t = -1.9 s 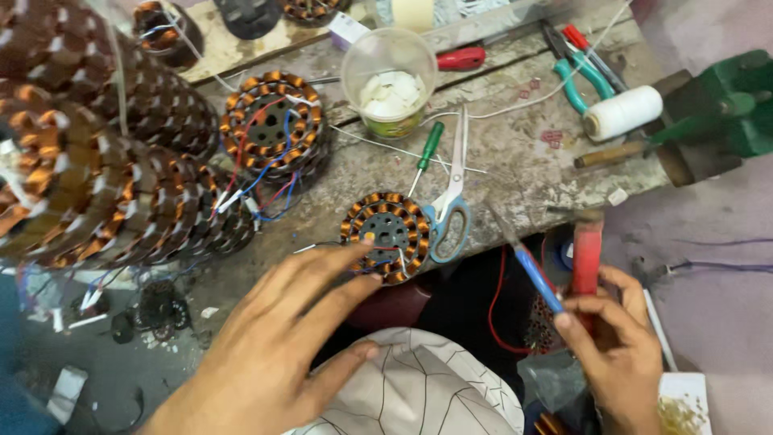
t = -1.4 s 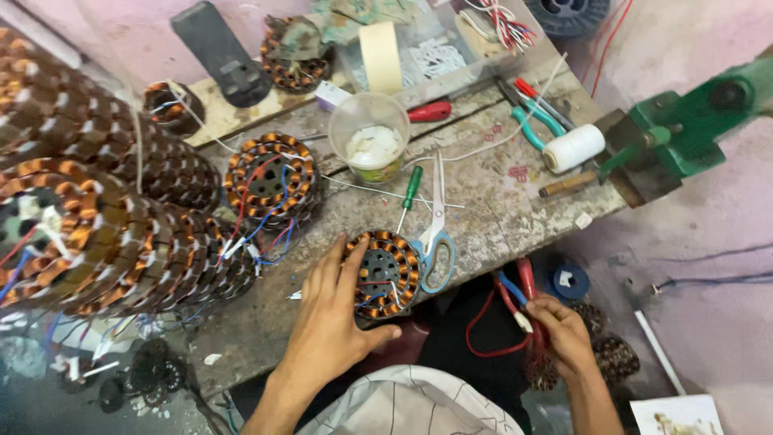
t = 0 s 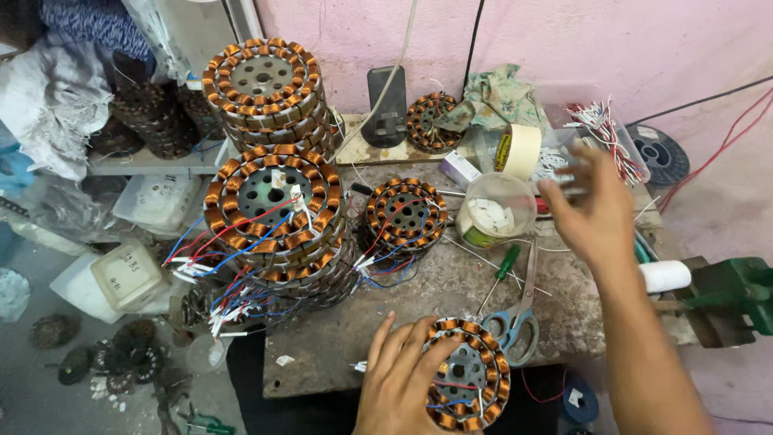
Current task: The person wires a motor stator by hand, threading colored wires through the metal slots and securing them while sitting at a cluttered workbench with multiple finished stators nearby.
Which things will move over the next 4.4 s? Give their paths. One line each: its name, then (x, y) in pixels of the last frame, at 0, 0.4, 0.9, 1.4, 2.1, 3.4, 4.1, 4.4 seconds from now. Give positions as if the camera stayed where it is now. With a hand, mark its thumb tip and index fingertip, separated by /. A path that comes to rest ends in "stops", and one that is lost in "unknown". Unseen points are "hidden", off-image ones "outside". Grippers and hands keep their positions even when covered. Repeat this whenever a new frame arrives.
copper-wound stator with red and blue leads: (459, 375) (421, 388) (425, 345) (446, 361) (441, 332) (433, 329) (433, 336) (433, 336)
roll of masking tape: (518, 152) (567, 143) (505, 217) (439, 295) hidden hidden hidden hidden
left hand: (483, 426)/(452, 335) outside/(406, 354) (434, 401)/(418, 305) (451, 400)/(427, 317) (442, 379)/(439, 283) (414, 360)/(383, 323) (405, 345)/(400, 327) (401, 328)/(396, 304)
right hand: (543, 190)/(576, 153) (571, 165)/(596, 139) (456, 392)/(473, 311) (454, 388)/(494, 325) (453, 381)/(494, 319) (445, 349)/(444, 314) (435, 333)/(433, 308) (424, 358)/(428, 339)

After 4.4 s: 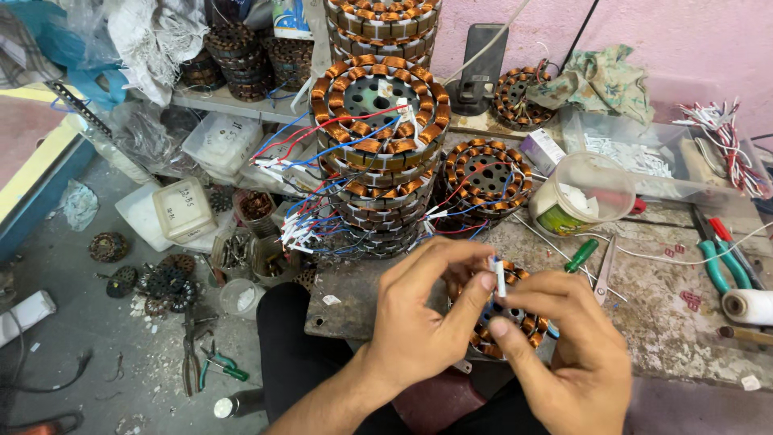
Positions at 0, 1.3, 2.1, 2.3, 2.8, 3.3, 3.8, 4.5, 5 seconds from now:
left hand: (485, 276)/(485, 251) (482, 270)/(499, 247) (481, 320)/(487, 312) (485, 323)/(502, 313) (489, 322)/(508, 311) (490, 329)/(496, 319) (491, 329)/(504, 312) (492, 325)/(495, 314) (495, 335)/(504, 323)
right hand: (496, 318)/(507, 298) (511, 295)/(524, 282) (506, 335)/(516, 321) (505, 332)/(515, 317) (510, 334)/(520, 321) (510, 338)/(518, 324) (512, 334)/(516, 323) (509, 338)/(513, 329) (506, 339)/(519, 322)

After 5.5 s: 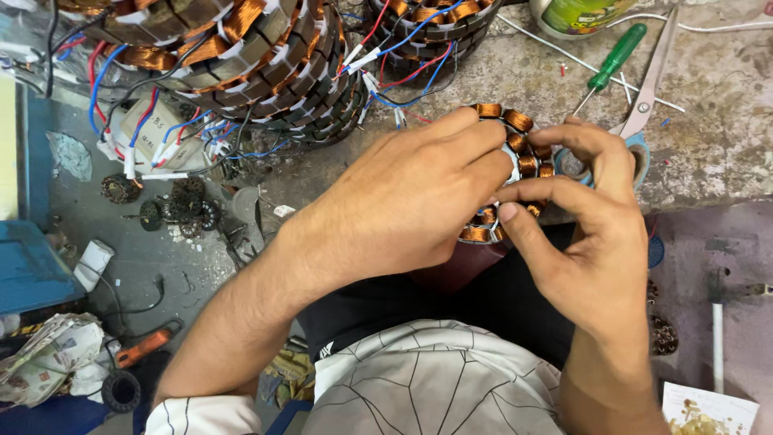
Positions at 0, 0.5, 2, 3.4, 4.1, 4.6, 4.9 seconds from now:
copper-wound stator with red and blue leads: (488, 173) (487, 171) (461, 175) (455, 230) (474, 167) (499, 167) (498, 164)
left hand: (476, 208)/(486, 183) (474, 204)/(488, 177) (381, 180)/(405, 121) (469, 158)/(443, 132) (448, 227)/(473, 190) (444, 207)/(471, 179) (465, 219)/(479, 194)
right hand: (503, 214)/(508, 194) (510, 211)/(513, 186) (465, 207)/(471, 194) (484, 140)/(497, 115) (545, 109)/(652, 40) (498, 215)/(517, 205) (498, 210)/(516, 197)

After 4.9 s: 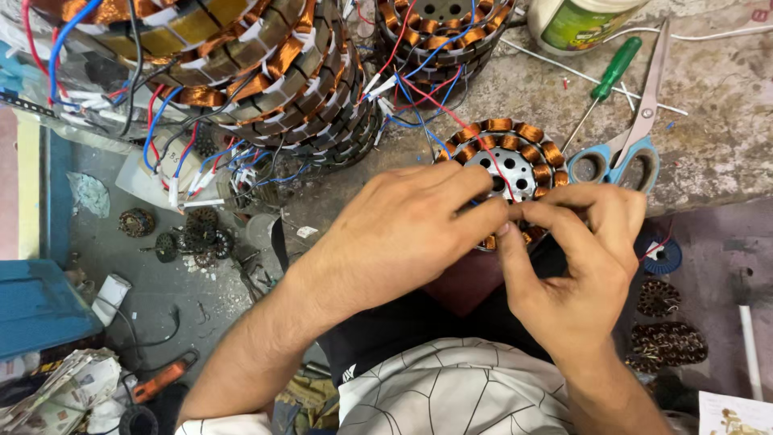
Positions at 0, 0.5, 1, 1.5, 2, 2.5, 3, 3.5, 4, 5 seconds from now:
copper-wound stator with red and blue leads: (501, 184) (504, 186) (504, 187) (500, 185) (497, 183) (499, 184) (498, 181) (497, 187) (485, 191) (485, 191)
left hand: (475, 235)/(486, 212) (477, 225)/(486, 199) (479, 234)/(486, 216) (456, 234)/(476, 216) (460, 257)/(468, 237) (460, 243)/(463, 221) (451, 244)/(472, 220) (472, 253)/(481, 232) (516, 213)/(471, 234) (502, 187)/(516, 143)
right hand: (505, 226)/(520, 213) (500, 223)/(510, 213) (508, 235)/(518, 211) (487, 253)/(499, 236) (486, 242)/(500, 227) (480, 242)/(497, 224) (483, 242)/(495, 233) (520, 231)/(545, 219) (510, 143)/(476, 74) (581, 130)/(596, 95)

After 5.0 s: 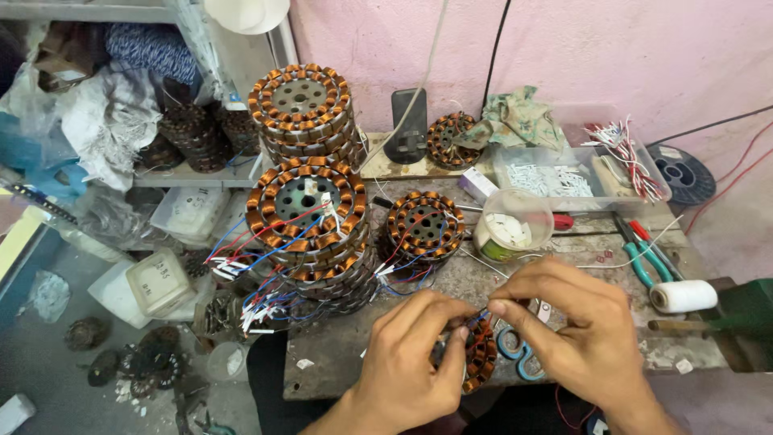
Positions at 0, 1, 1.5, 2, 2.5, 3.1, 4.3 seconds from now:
left hand: (463, 330)/(469, 308) (469, 371)/(471, 358) (440, 338)/(447, 334) (467, 346)/(466, 332) (472, 359)/(470, 342) (466, 351)/(472, 329) (477, 342)/(474, 317)
right hand: (497, 306)/(501, 291) (610, 251)/(607, 241) (601, 236)/(611, 236) (513, 331)/(524, 320) (495, 348)/(507, 344) (497, 353)/(501, 347) (504, 306)/(513, 304)

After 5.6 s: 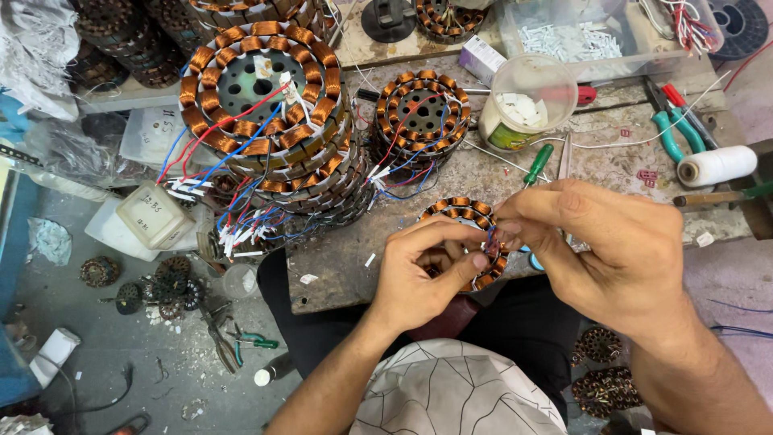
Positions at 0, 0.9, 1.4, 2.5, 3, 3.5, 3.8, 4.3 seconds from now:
left hand: (481, 257)/(484, 233) (482, 268)/(471, 245) (476, 279)/(464, 239) (468, 263)/(458, 246) (468, 259)/(464, 249) (474, 265)/(466, 250) (472, 271)/(460, 261) (472, 274)/(462, 259)
right hand: (516, 216)/(519, 207) (516, 210)/(521, 201) (482, 200)/(484, 195) (469, 271)/(476, 253) (464, 272)/(473, 260) (466, 273)/(473, 258) (470, 279)/(475, 257) (483, 256)/(490, 222)

